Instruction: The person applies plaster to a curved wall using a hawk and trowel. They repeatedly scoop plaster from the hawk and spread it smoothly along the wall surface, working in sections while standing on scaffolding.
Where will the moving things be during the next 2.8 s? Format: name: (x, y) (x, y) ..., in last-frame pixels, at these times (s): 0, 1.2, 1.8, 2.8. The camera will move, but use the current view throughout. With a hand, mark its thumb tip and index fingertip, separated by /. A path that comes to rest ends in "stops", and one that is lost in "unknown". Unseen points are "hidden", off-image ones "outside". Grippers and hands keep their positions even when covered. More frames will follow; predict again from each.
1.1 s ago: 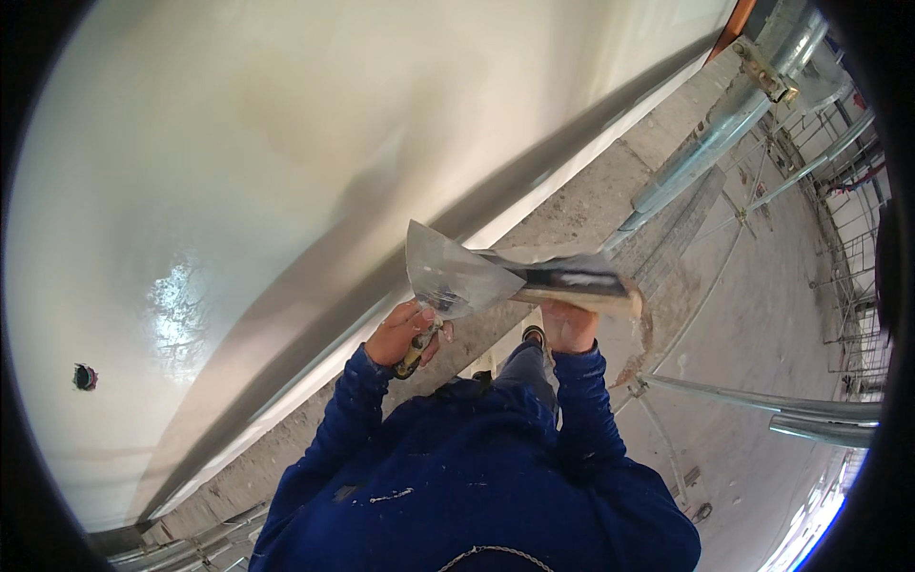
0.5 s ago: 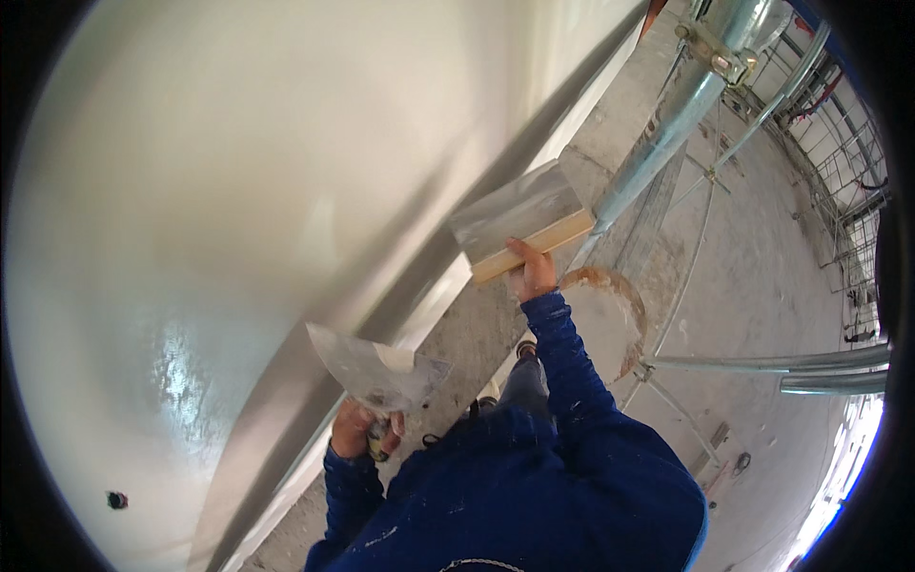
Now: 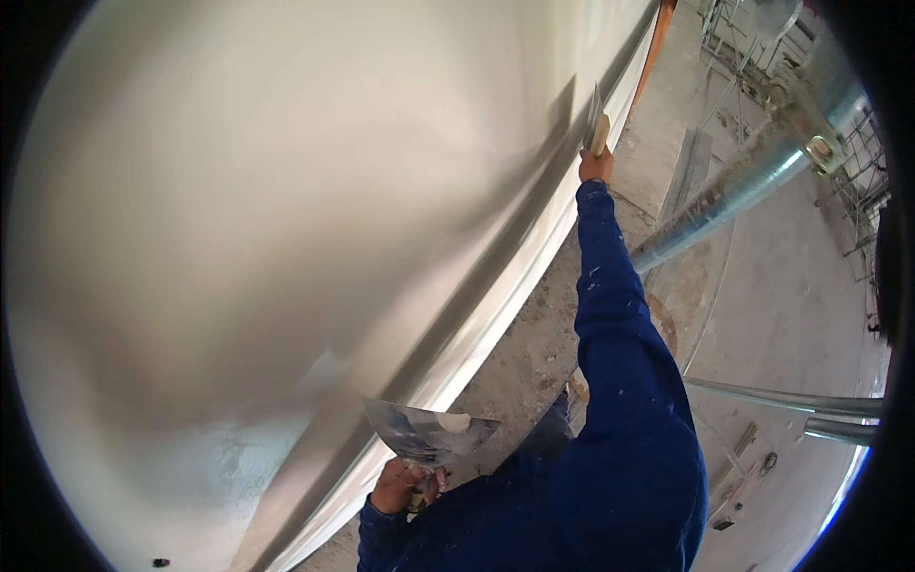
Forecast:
metal putty knife with black and yellow handle: (426, 440) (401, 486) (436, 497) (613, 452)
wide plastering blade with wooden grip: (596, 123) (459, 280) (577, 407) (649, 453)
left hand: (416, 468)/(439, 458) (389, 511)/(415, 503) (422, 520)/(444, 522) (576, 457)/(623, 442)
right hand: (583, 150)/(595, 139) (456, 315)/(467, 280) (565, 446)/(576, 410) (663, 470)/(646, 456)

